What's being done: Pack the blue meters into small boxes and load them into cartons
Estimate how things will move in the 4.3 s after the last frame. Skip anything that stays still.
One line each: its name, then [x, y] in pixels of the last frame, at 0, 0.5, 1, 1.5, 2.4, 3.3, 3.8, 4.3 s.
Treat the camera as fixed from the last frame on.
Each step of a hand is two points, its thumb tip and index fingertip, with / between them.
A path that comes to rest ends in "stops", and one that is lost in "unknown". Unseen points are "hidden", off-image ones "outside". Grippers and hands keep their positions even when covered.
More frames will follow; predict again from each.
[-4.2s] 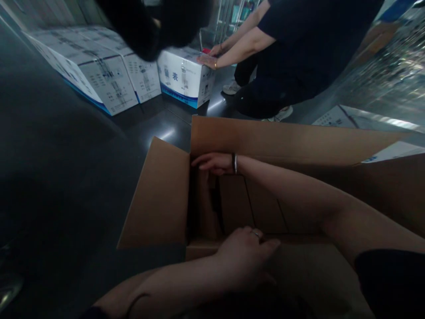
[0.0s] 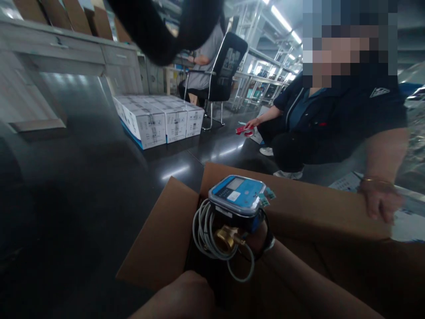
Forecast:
blue meter with coiled cable: [232, 213] [226, 204] [199, 229] [199, 230] hidden hidden hidden hidden
small brown cardboard box: [230, 242] [230, 242] [230, 242] [230, 242] [230, 242] [201, 245] [203, 241] [199, 247]
small brown cardboard box: [234, 201] [234, 201] [234, 201] [234, 201] [234, 201] [232, 228] [236, 217] [226, 220]
left hand: outside outside [245, 303]/[219, 294] [247, 308]/[226, 295] [194, 272]/[191, 243] [193, 242]/[200, 218] [195, 234]/[200, 235] [190, 203]/[190, 203]
right hand: [245, 205]/[225, 210] [234, 189]/[217, 194] [202, 212]/[202, 206] [196, 239]/[198, 242] [190, 267]/[177, 245] [203, 226]/[196, 226] [221, 212]/[211, 203] [214, 228]/[202, 226]

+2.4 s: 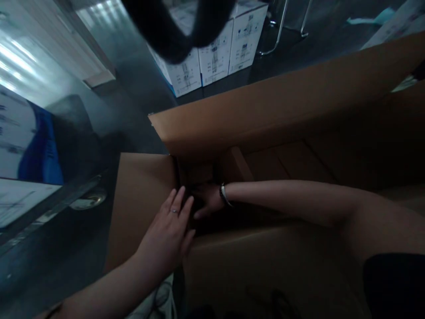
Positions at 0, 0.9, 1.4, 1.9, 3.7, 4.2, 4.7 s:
small brown cardboard box: [214, 188] [218, 205] [216, 202] [202, 210] hidden hidden hidden
small brown cardboard box: [267, 170] [253, 199] [259, 191] [244, 191] [228, 189] stops
small brown cardboard box: [300, 164] [300, 164] [300, 164] [300, 164] [281, 183] [278, 188] [279, 190]
left hand: [192, 231]/[194, 205] [206, 199]/[219, 179] [211, 191]/[217, 193] [205, 163]/[207, 161] [262, 214]/[255, 211] [264, 226]/[257, 221] [272, 227]/[255, 222]
right hand: [199, 218]/[193, 196] [221, 186]/[213, 185] [245, 178]/[234, 165] [226, 196]/[215, 188] [263, 155]/[260, 155] [265, 166]/[265, 161] [280, 171]/[271, 155]

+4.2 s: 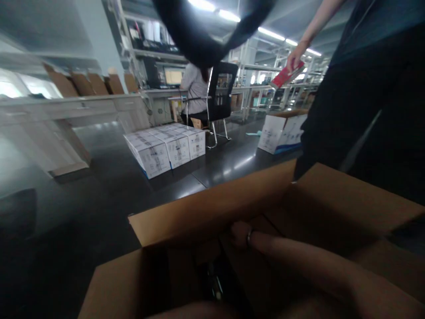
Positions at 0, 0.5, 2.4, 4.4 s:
right hand: [235, 239]/[234, 233] [249, 241]/[237, 225] [238, 225]/[239, 227] unknown

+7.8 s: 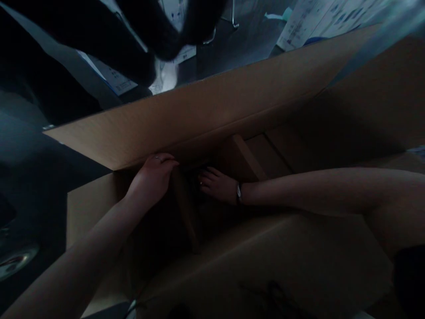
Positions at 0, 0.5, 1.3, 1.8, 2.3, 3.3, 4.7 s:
small brown cardboard box: [203, 208] [213, 199] [242, 204] hidden hidden hidden hidden
small brown cardboard box: [244, 164] [252, 180] [250, 185] [221, 192] stops
small brown cardboard box: [269, 158] [269, 158] [269, 158] [266, 164] [275, 165] [292, 153] [292, 153]
left hand: [171, 169]/[179, 165] [214, 185]/[219, 175] [241, 152]/[238, 154] [238, 169]/[233, 169] [226, 181]/[224, 182] stops
right hand: [207, 194]/[199, 193] [237, 169]/[228, 162] [256, 169]/[240, 170] [261, 146]/[252, 138] [257, 141]/[252, 135] [270, 132]/[270, 124] [280, 127]/[286, 118]

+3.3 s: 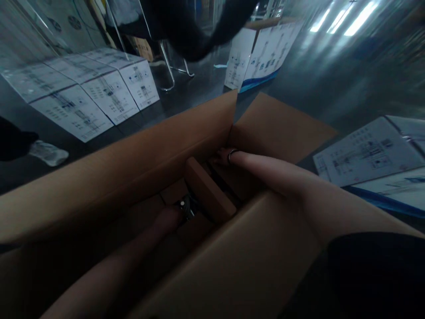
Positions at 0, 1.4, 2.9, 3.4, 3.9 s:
blue meter with coiled cable: [187, 208] [187, 208] hidden [200, 206] [206, 208]
left hand: [181, 216]/[180, 219] [181, 216]/[180, 220] [162, 204]/[171, 191] stops

